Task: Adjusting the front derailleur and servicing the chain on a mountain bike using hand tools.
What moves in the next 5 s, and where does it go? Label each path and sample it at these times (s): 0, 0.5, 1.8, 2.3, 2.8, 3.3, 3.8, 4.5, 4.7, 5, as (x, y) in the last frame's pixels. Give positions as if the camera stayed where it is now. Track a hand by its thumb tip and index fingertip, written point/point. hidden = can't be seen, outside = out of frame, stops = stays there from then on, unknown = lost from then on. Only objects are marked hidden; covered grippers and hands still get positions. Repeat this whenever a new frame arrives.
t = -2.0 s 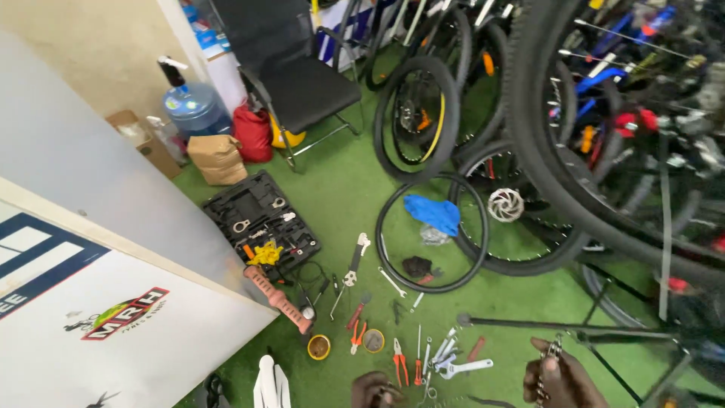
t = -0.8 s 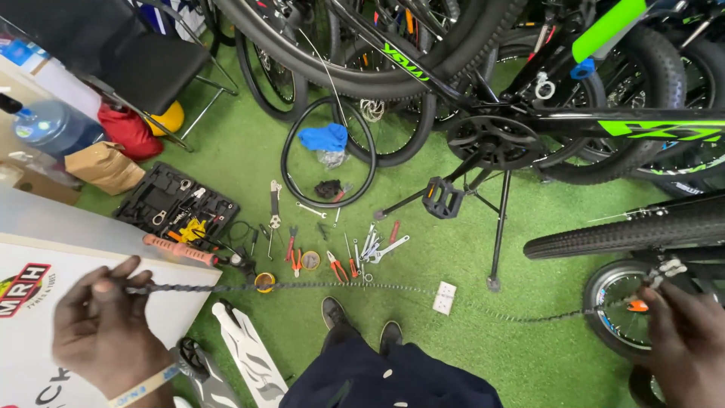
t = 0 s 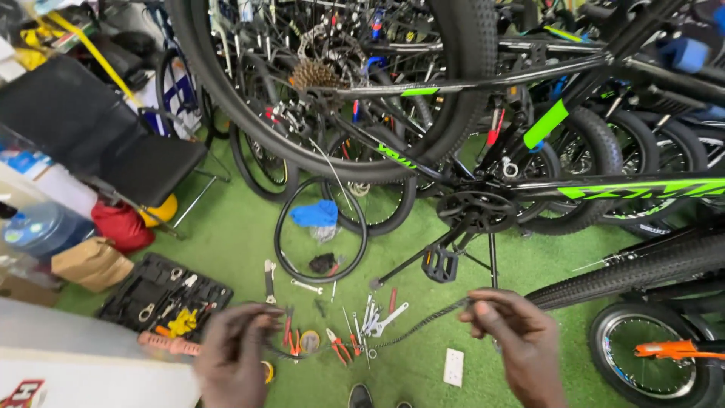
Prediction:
bicycle chain: (383, 345) (379, 302) (453, 201) (395, 200) (299, 198) (280, 187) (297, 165) (320, 191) (324, 201) (318, 214)
left hand: (262, 319)/(264, 310) (368, 289)/(375, 289) (439, 201)/(434, 212) (404, 196)/(407, 203) (301, 188)/(307, 186) (260, 182)/(273, 190) (288, 176)/(296, 189) (304, 179)/(288, 166) (256, 109)/(243, 95) (266, 120)/(265, 101)
right hand: (477, 312)/(469, 297) (393, 304)/(386, 290) (473, 194)/(468, 182) (405, 199)/(411, 157) (316, 210)/(315, 208) (306, 191)/(304, 192) (312, 163)/(311, 163) (342, 130)/(328, 133) (340, 138)/(329, 133) (331, 171)/(324, 161)

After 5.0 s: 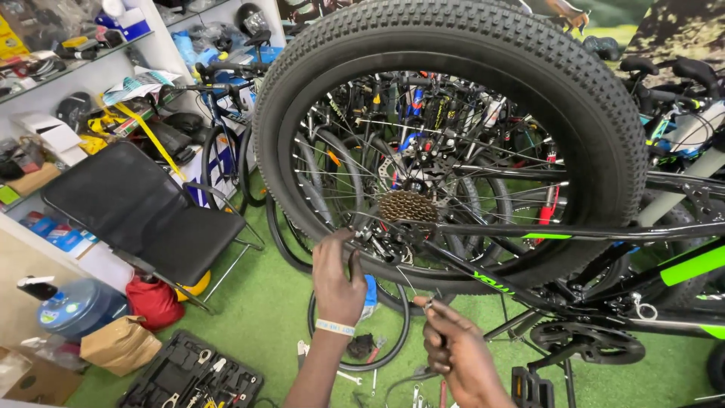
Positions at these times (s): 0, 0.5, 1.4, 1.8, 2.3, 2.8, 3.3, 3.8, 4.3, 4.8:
bicycle chain: (417, 374) (451, 352) (431, 345) (404, 377) (416, 354) (427, 327) (430, 324) (426, 327) (412, 330) (401, 320)
left hand: (352, 254)/(354, 236) (355, 244)/(354, 233) (350, 231)/(345, 216) (350, 238)/(354, 239) (373, 263)/(375, 254) (380, 262)/(381, 255) (378, 264)/(376, 256) (372, 255)/(378, 250) (367, 255)/(379, 248) (372, 249)/(380, 246)
right hand: (429, 317)/(415, 297) (438, 300)/(422, 292) (427, 330)/(418, 330) (407, 313)/(397, 305) (420, 282)/(414, 286) (411, 266)/(414, 270) (413, 268)/(415, 266) (417, 266)/(411, 266) (410, 269)/(404, 264) (405, 276)/(406, 258)

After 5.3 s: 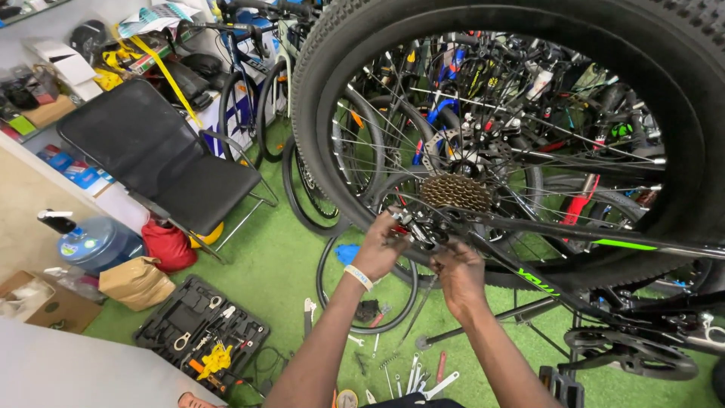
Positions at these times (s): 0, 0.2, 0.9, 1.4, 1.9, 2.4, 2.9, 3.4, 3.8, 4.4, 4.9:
bicycle chain: (423, 301) (419, 301) (422, 300) (418, 312) (418, 299) (420, 301) (440, 314) (451, 317) (454, 320) (456, 313) (450, 314)
right hand: (436, 255)/(440, 240) (435, 254)/(444, 237) (430, 262)/(433, 248) (430, 259)/(435, 250) (434, 254)/(441, 242) (433, 260)/(438, 242) (445, 251)/(450, 245) (448, 251)/(447, 253) (455, 255)/(452, 252) (454, 263)/(453, 249) (444, 255)/(451, 247)

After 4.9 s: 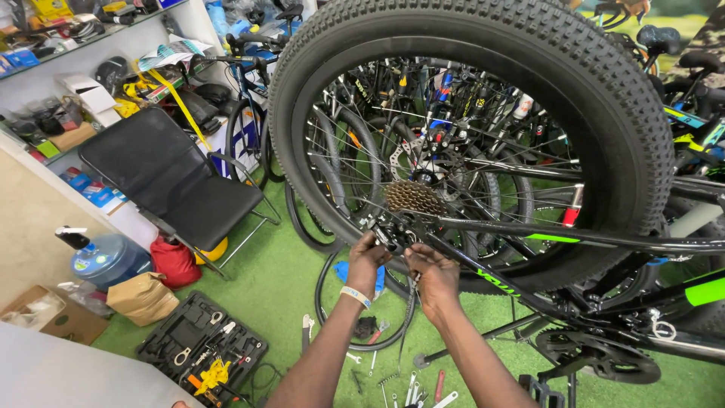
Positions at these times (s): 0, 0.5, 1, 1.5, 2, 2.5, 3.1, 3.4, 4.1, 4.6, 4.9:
bicycle chain: (410, 308) (409, 313) (410, 325) (407, 305) (406, 298) (408, 301) (406, 299) (408, 297) (398, 296) (406, 303) (405, 301)
left hand: (384, 253)/(387, 238) (371, 237)/(374, 236) (369, 232)/(364, 237) (382, 251)/(383, 237) (388, 250)/(387, 238) (387, 251)/(386, 235) (385, 253)/(387, 234) (378, 251)/(380, 241) (382, 254)/(382, 247) (387, 258)/(388, 237) (387, 263)/(387, 241)
right hand: (404, 253)/(411, 246) (413, 270)/(413, 259) (419, 282)/(419, 269) (405, 252)/(411, 245) (413, 254)/(416, 248) (412, 256)/(419, 250) (403, 251)/(411, 248) (404, 250)/(402, 259) (402, 255)/(404, 251) (407, 259)/(409, 250) (408, 262)/(417, 251)

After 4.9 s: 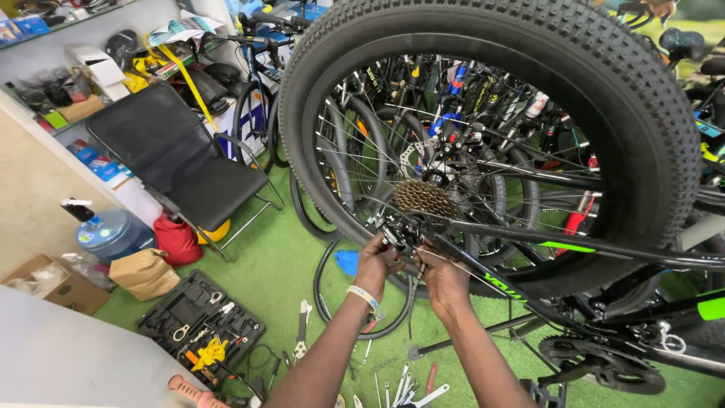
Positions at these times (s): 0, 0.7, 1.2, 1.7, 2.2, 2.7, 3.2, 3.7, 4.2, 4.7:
right hand: (417, 257)/(427, 247) (400, 269)/(409, 257) (412, 258)/(414, 254) (407, 260)/(405, 251) (412, 257)/(414, 250) (412, 255)/(422, 245) (409, 261)/(423, 246) (408, 259)/(423, 248) (413, 253)/(421, 254) (410, 254)/(415, 251)

